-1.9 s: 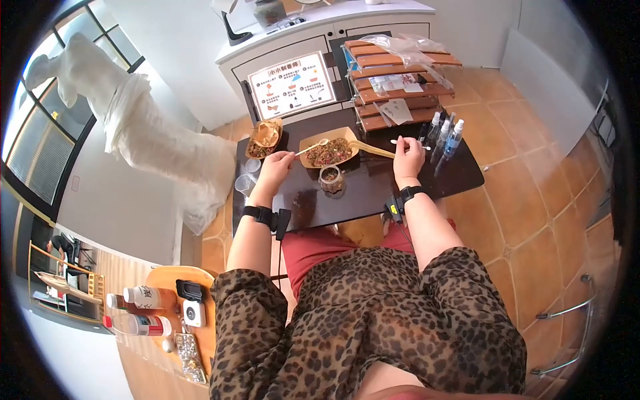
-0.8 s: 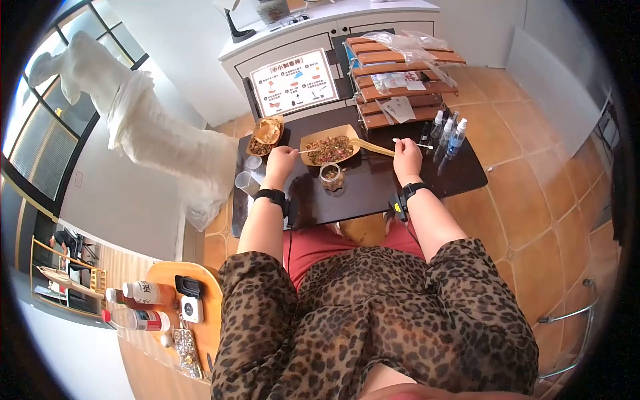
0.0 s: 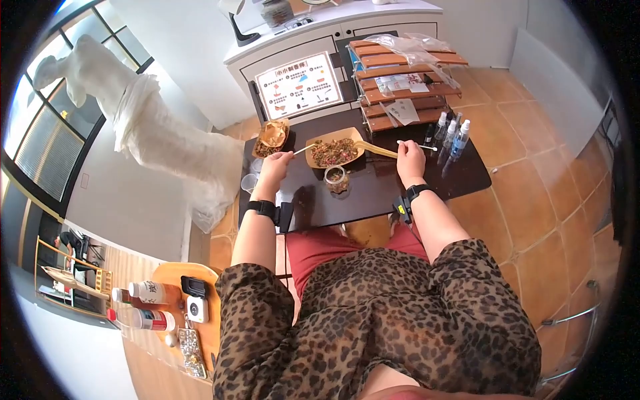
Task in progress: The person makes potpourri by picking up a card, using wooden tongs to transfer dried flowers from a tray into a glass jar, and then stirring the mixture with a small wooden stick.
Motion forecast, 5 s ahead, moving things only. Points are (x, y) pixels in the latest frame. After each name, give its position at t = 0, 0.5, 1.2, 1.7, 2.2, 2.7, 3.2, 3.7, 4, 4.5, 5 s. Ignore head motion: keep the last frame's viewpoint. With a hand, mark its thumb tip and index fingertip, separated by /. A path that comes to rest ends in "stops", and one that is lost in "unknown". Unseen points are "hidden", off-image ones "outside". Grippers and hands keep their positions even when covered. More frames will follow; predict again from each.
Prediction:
left hand: (291, 152)/(295, 158) (292, 153)/(294, 160) (294, 151)/(288, 154) (298, 149)/(293, 151) (299, 142)/(292, 144) (298, 147)/(292, 151) (305, 154)/(303, 158) (295, 149)/(297, 149) (290, 144)/(293, 145) (297, 149)/(298, 158) (297, 154)/(302, 163)

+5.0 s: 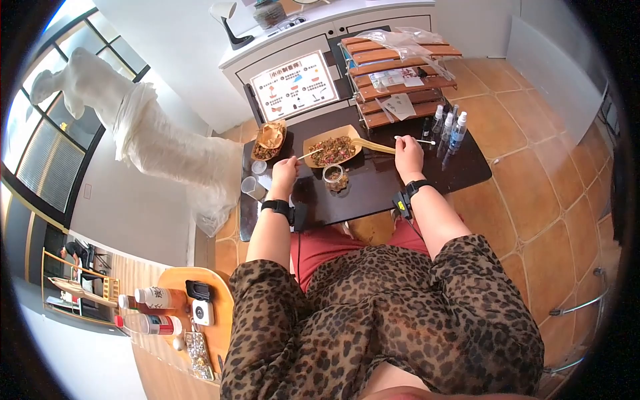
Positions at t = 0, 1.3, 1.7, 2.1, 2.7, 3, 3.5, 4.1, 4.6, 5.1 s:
small pale stirring spoon: (309, 154) (311, 168) (309, 163) (301, 151) (310, 156) (314, 157) (304, 153) (310, 168) (314, 168) (302, 162)
left hand: (295, 155)/(300, 164) (294, 165)/(293, 168) (290, 160)/(292, 160) (282, 152)/(286, 154) (297, 157)/(300, 160) (301, 160)/(304, 162) (290, 159)/(293, 161) (292, 169)/(293, 170) (294, 168)/(294, 166) (285, 162)/(288, 161)

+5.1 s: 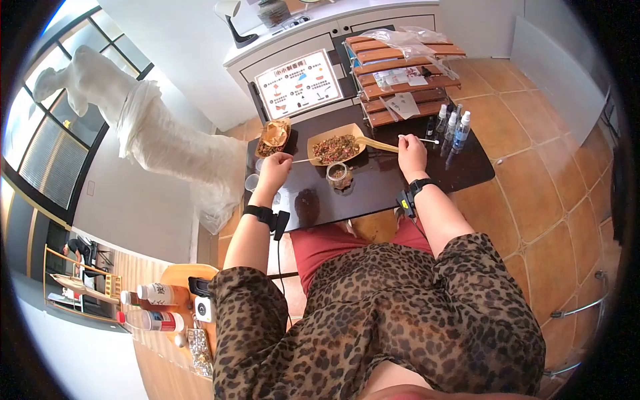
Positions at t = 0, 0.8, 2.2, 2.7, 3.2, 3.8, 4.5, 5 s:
small pale stirring spoon: (306, 160) (315, 157) (317, 170) (318, 162) (309, 160) (319, 159) (315, 158) (310, 158)
left hand: (289, 160)/(292, 159) (303, 157)/(305, 159) (301, 169)/(301, 165) (300, 162)/(301, 159) (293, 160)/(293, 161) (307, 160)/(309, 164) (300, 159)/(307, 167) (292, 157)/(301, 163)

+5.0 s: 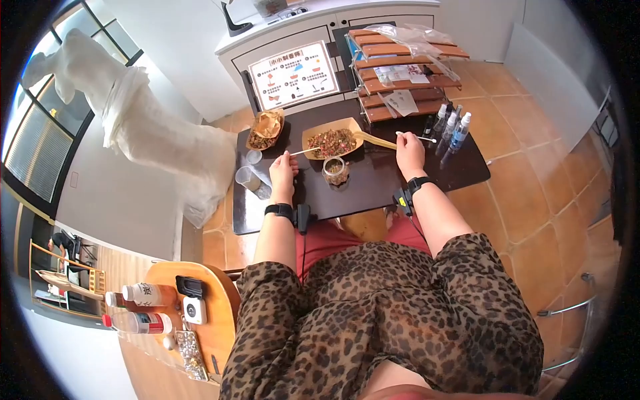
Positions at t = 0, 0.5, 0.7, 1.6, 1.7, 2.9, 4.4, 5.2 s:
small pale stirring spoon: (304, 152) (296, 154) (295, 158) (286, 151) (287, 149) (253, 171) (255, 183) (255, 183)
wooden tongs: (375, 140) (375, 140) (375, 140) (375, 140) (375, 140) (374, 136) (351, 145) (361, 127)
left hand: (286, 150)/(294, 156) (288, 150)/(295, 159) (287, 152)/(294, 162) (277, 153)/(289, 160) (278, 152)/(289, 158) (303, 158)/(294, 154) (278, 154)/(284, 162) (284, 153)/(287, 161)
right hand: (399, 134)/(401, 138) (398, 135)/(402, 139) (398, 134)/(402, 139) (399, 135)/(401, 139) (398, 135)/(402, 139) (379, 145)/(381, 139) (356, 147)/(363, 146) (357, 139)/(366, 130)

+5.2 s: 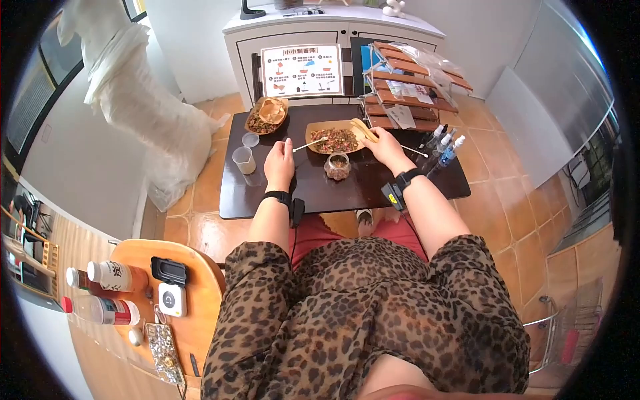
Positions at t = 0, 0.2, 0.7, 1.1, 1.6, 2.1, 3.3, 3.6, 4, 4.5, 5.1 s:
wooden tongs: (365, 131) (366, 129) (362, 137) (364, 147) (368, 148) (375, 148) (367, 160) (367, 156) (368, 157) (364, 156) (359, 152)
paper tray of mixed dried flowers: (335, 138) (335, 139) (335, 146) (341, 154) stops
small glass jar: (338, 166) (338, 166) (339, 176) (340, 185) stops
right hand: (362, 140)/(369, 135) (362, 140)/(367, 140) (362, 148)/(362, 150) (366, 157)/(366, 158) (368, 158)/(371, 159) (380, 150)/(386, 152) (372, 164)/(378, 162) (373, 159)/(378, 159) (374, 159)/(379, 156) (370, 157)/(376, 154) (369, 155)/(372, 155)

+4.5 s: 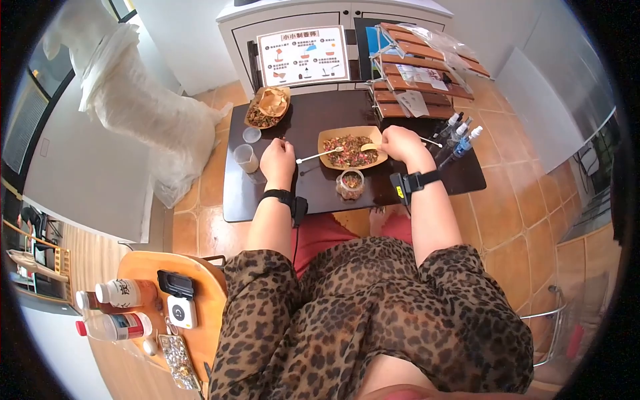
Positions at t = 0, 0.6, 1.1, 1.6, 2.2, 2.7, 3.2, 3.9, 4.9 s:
wooden tongs: (374, 147) (369, 145) (365, 167) (374, 139) (372, 151) (373, 143) (371, 157) stops
right hand: (381, 150)/(387, 146) (380, 149)/(384, 149) (375, 169)/(376, 164) (380, 146)/(387, 143) (378, 155)/(385, 154) (383, 147)/(387, 146) (384, 158)/(391, 155) stops

